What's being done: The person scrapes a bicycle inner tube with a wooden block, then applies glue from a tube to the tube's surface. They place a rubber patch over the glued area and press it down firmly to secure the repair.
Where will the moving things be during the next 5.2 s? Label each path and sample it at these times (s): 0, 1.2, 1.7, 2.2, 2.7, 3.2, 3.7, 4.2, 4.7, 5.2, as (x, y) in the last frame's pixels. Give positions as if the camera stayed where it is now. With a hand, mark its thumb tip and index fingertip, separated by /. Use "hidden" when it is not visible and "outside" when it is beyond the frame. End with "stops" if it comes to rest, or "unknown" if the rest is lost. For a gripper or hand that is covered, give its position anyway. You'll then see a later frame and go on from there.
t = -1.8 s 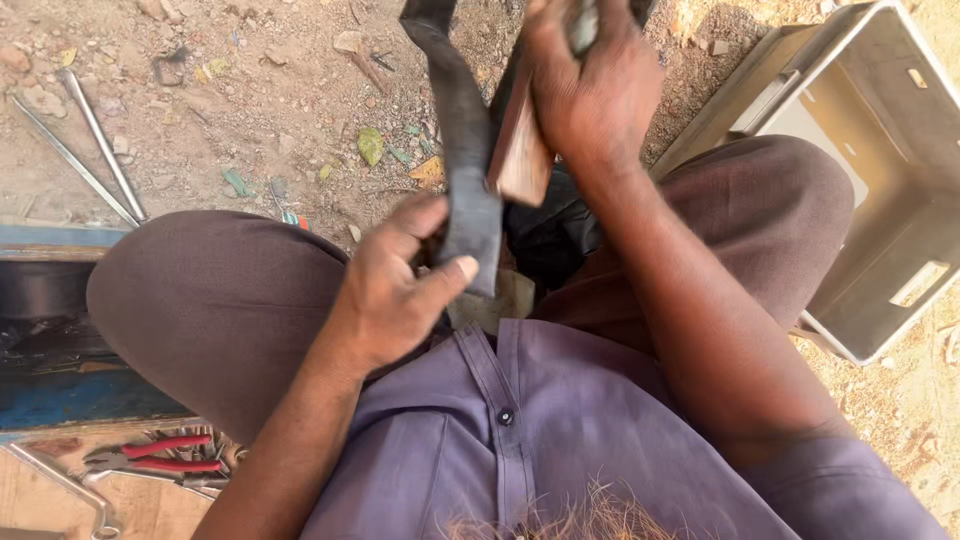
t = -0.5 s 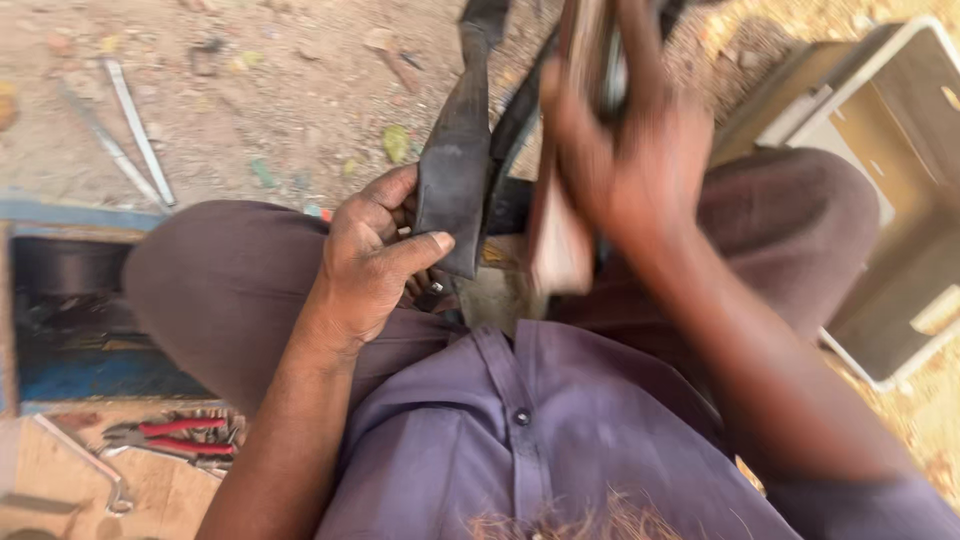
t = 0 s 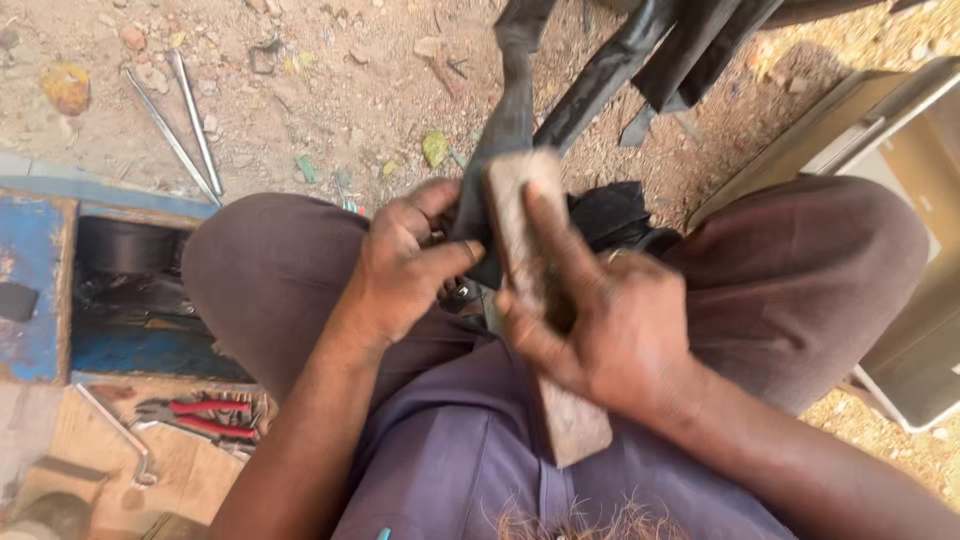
black bicycle inner tube: (495, 150) (492, 188) (464, 175) (455, 184) (478, 137) (484, 191) (489, 194) (512, 193) (549, 113) (533, 180)
wooden sanding block: (543, 300) (641, 161) (563, 112) (571, 219) (520, 294) (537, 142) (578, 121) (615, 219) (565, 281) (580, 157)
left hand: (473, 253)/(492, 205) (487, 246)/(476, 197) (481, 231)/(486, 212) (465, 233)/(474, 207) (480, 239)/(491, 217) (495, 271)/(506, 237) (494, 259)/(506, 212) (509, 260)/(527, 210) (539, 267)/(544, 209) (536, 273)/(547, 224)
right hand: (516, 240)/(567, 130) (618, 129)/(685, 43) (554, 65)/outside (540, 191)/(591, 85) (496, 238)/(535, 135) (525, 104)/(581, 32) (583, 104)/(648, 30) (590, 190)/(655, 99) (553, 227)/(605, 131) (574, 126)/(633, 61)

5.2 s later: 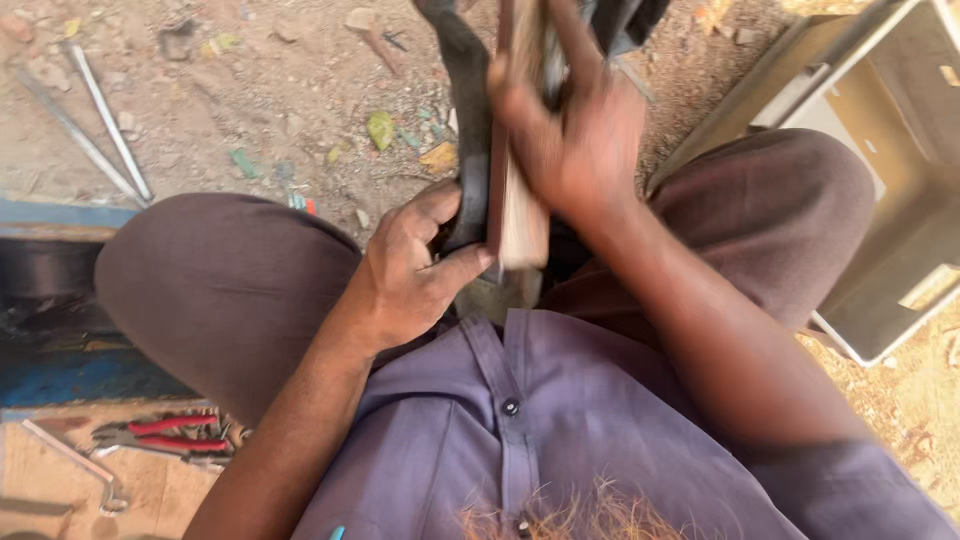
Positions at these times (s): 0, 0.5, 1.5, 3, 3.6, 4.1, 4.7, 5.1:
black bicycle inner tube: (471, 150) (454, 155) (468, 101) (441, 144) (443, 124) stops
wooden sanding block: (522, 120) (525, 100) (499, 272) (701, 48) (618, 38) (598, 42) (473, 97) (356, 105)
left hand: (487, 249)/(494, 196) (460, 228)/(466, 203) (451, 245)/(455, 191) (424, 197)/(411, 148) (316, 38)/outside (300, 126)/(278, 67) (141, 318)/(108, 282) outside
right hand: (510, 87)/(567, 8) (526, 32)/outside (466, 209)/(495, 102) outside (625, 26)/outside (579, 25)/outside (470, 98)/(474, 50) (397, 153)/(385, 57)

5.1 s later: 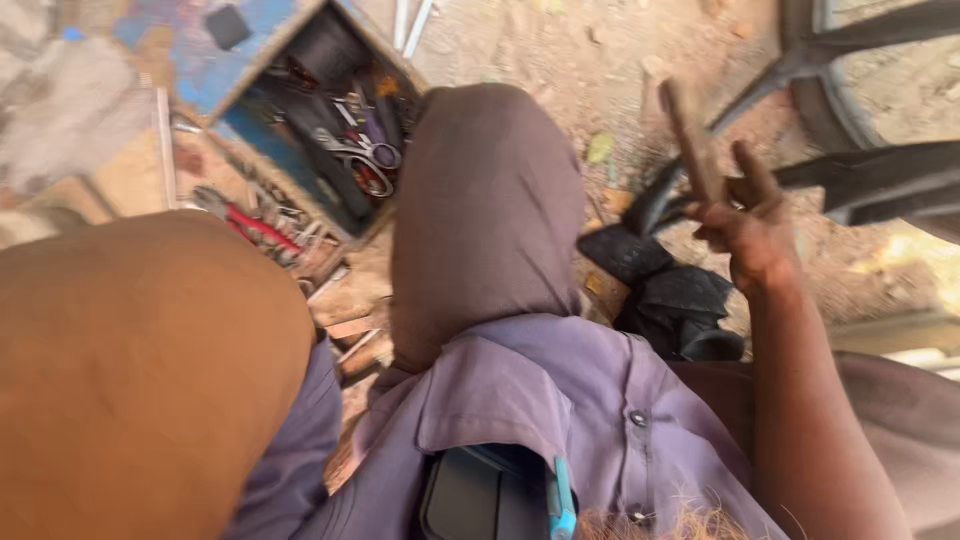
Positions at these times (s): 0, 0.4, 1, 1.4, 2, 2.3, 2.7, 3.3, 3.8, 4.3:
wooden sanding block: (699, 158) (609, 194) hidden hidden (666, 136) (672, 136) (673, 136) (587, 73) (351, 141) (351, 141)
yellow and red glue tube: hidden hidden hidden hidden hidden hidden hidden hidden (226, 86) (688, 196)
small black rubber patch: (226, 25) (226, 25) (226, 25) (226, 25) (226, 25) (226, 25) (226, 25) (226, 25) (226, 25) (306, 37)
dark rubber strip: (318, 147) (318, 147) (318, 147) (318, 147) (318, 147) (341, 155) (375, 112) stops
left hand: (326, 142)/(318, 97) (281, 51)/outside (378, 144)/(377, 133) (381, 174)/(370, 119) (363, 195)/(373, 190) (327, 149)/(352, 149) (344, 158)/(358, 164) (359, 138)/(364, 132) (194, 68)/(160, 31) (319, 82)/(275, 12)
right hand: (691, 209)/(739, 146) (570, 212)/(596, 168) (589, 240)/(604, 209) (605, 216)/(617, 198) (649, 173)/(675, 143) (662, 174)/(686, 144) (661, 170)/(686, 146) (597, 109)/(613, 45) (330, 142)/(356, 27) (657, 144)/(642, 128)

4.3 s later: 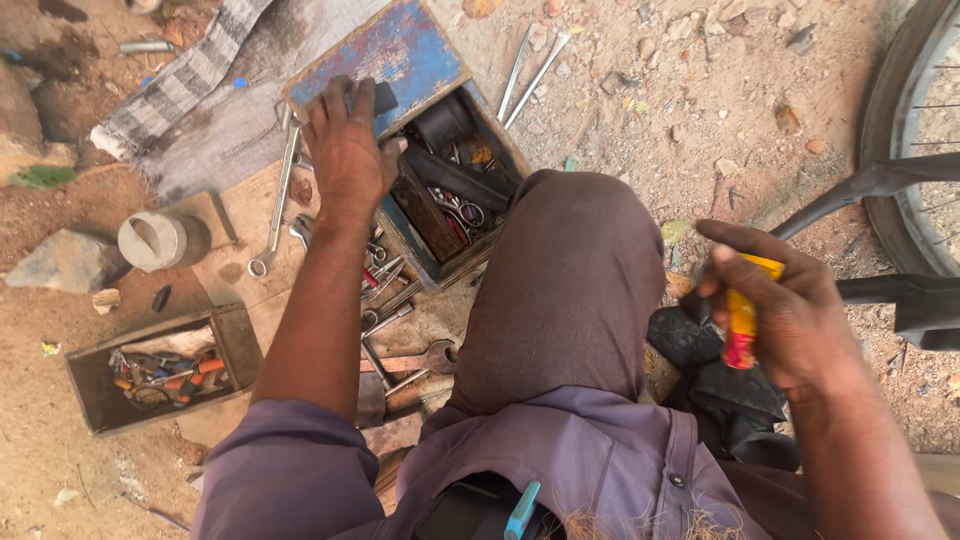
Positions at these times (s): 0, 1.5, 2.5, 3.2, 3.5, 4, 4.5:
black bicycle inner tube: (795, 222) outside outside outside stops
yellow and red glue tube: (742, 307) outside outside outside outside outside outside
left hand: (393, 147)/(365, 85) outside (878, 406)/(893, 431) outside outside outside outside
right hand: (716, 256)/(700, 233) outside outside outside outside outside outside

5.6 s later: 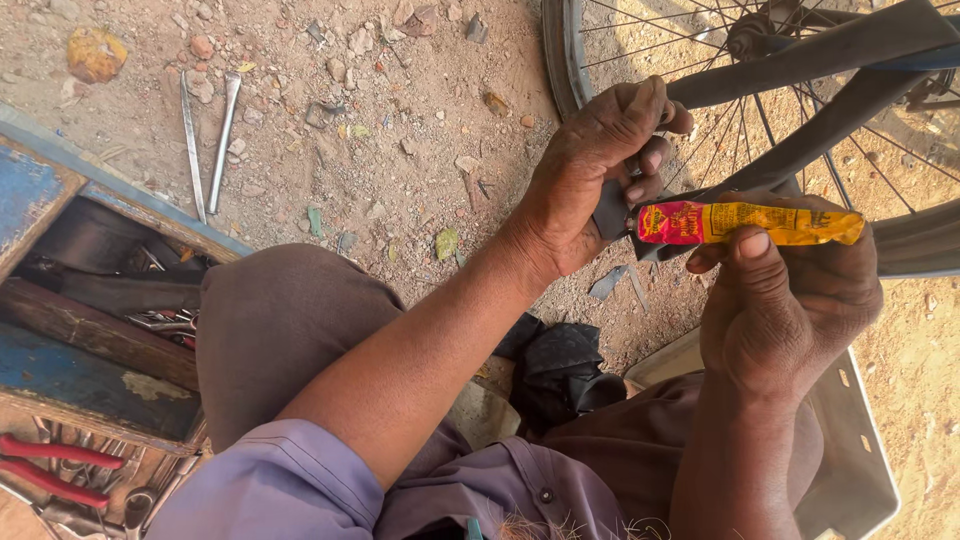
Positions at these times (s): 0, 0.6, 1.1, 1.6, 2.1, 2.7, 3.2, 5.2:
black bicycle inner tube: (720, 187) (720, 187) (720, 187) (720, 187) (720, 187) (720, 187) (720, 187) (608, 231)
yellow and red glue tube: (744, 224) (726, 213) (713, 226) (626, 260) (642, 253) (598, 262) (632, 202) (763, 211)
small black rubber patch: (610, 210) (608, 207) (602, 201) (605, 197) (630, 201) (633, 194) (604, 188) hidden
small black glue cap: (665, 111) (649, 110) (629, 95) (633, 83) (655, 91) (651, 97) (628, 92) hidden
left hand: (638, 88)/(660, 118) (630, 81)/(649, 121) (603, 61)/(624, 101) (613, 51)/(639, 106) (642, 52)/(661, 124) (634, 47)/(648, 116) (616, 57)/(636, 100) (613, 237)/(589, 208)
right hand: (768, 235)/(785, 218) (741, 225)/(772, 209) (722, 233)/(762, 216) (602, 285)/(620, 201) (605, 273)/(623, 193) (593, 263)/(600, 184) (603, 254)/(593, 172) (788, 182)/(795, 178)

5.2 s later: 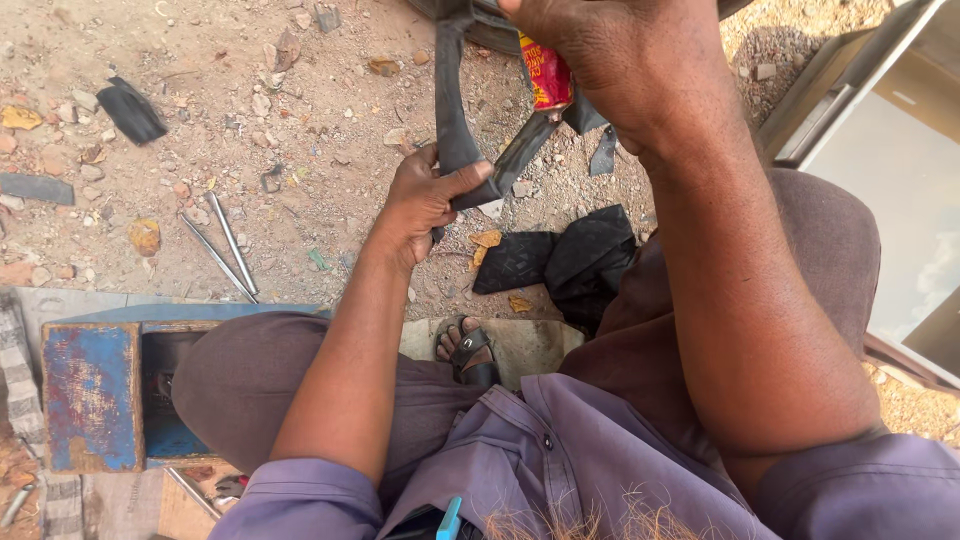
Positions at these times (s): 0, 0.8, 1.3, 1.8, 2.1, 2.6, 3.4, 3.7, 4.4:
black bicycle inner tube: (465, 168) (402, 152) (419, 168) (444, 166) (441, 167) (426, 172) (400, 173) (392, 165) (387, 158)
yellow and red glue tube: (543, 60) (507, 50) (508, 122) (478, 150) (473, 150) (451, 126) (435, 157) (434, 145) (416, 154)
left hand: (487, 164)/(469, 144) (432, 202)/(366, 103) (430, 252)/(355, 109) (446, 262)/(382, 103) (431, 267)/(389, 108) (410, 259)/(385, 113) (383, 256)/(376, 102) (374, 246)/(363, 86) (366, 252)/(348, 77)
right hand: (540, 8)/outside (503, 69)/outside (498, 141)/(560, 50) (447, 157)/(519, 52) (445, 159)/(509, 85) (448, 153)/(509, 98) (415, 159)/(493, 110) (421, 164)/(502, 111) (442, 194)/(362, 162)

